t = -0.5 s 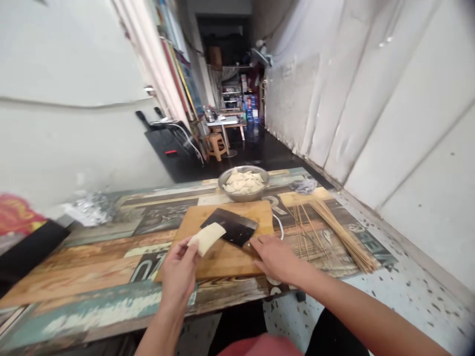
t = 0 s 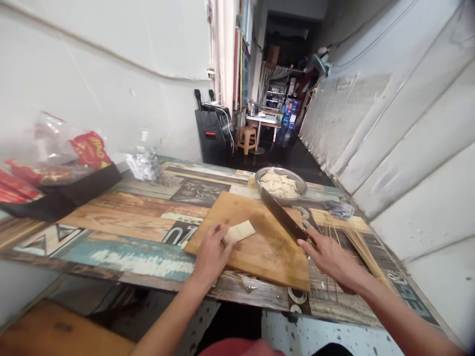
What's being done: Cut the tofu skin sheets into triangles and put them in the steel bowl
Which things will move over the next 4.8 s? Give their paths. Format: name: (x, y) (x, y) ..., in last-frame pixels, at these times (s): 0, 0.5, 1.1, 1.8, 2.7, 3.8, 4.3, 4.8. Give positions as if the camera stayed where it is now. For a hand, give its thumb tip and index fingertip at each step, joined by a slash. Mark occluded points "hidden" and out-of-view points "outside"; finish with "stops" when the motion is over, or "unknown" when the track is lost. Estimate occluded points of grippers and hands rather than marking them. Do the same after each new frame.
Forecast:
dark cleaver with wooden handle: (284, 218) (261, 239) (251, 233) (272, 255) (263, 236) (303, 253) (305, 255) (277, 251)
pale tofu skin sheet: (239, 232) (234, 237) (233, 237) (249, 250) (242, 240) (273, 182) hidden hidden
small pale tofu skin piece: hidden hidden hidden (242, 218) (242, 218) (242, 218) (246, 219) (256, 245)
left hand: (234, 239)/(230, 228) (235, 243)/(233, 233) (234, 244)/(235, 236) (245, 263)/(253, 256) (244, 261)/(250, 256) (274, 191)/(276, 178) (249, 228)/(247, 221) (256, 261)/(260, 253)
right hand: (303, 239)/(301, 237) (283, 258)/(284, 261) (272, 252)/(272, 256) (302, 280)/(303, 286) (294, 267)/(293, 272) (327, 292)/(319, 298) (328, 294)/(329, 308) (313, 281)/(314, 287)

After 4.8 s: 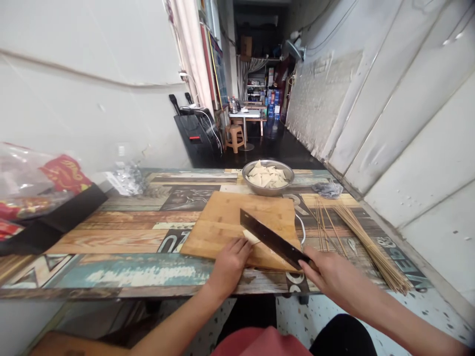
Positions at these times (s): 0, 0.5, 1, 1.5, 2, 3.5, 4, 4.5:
dark cleaver with wooden handle: (270, 239) (269, 236) (270, 233) (263, 232) (293, 224) (344, 244) (359, 250) (376, 257)
small pale tofu skin piece: (251, 237) (251, 237) (252, 236) (249, 234) (251, 234) (235, 223) (266, 161) hidden
left hand: (250, 252)/(254, 244) (248, 249)/(253, 241) (246, 248)/(252, 240) (242, 247)/(250, 240) (245, 241)/(256, 234) (231, 223)/(238, 221) (274, 168)/(269, 166) (233, 195)/(226, 191)
right hand: (302, 260)/(305, 265) (299, 251)/(304, 254) (299, 244)/(303, 249) (292, 243)/(297, 248) (323, 250)/(321, 256) (363, 294)/(365, 294) unknown

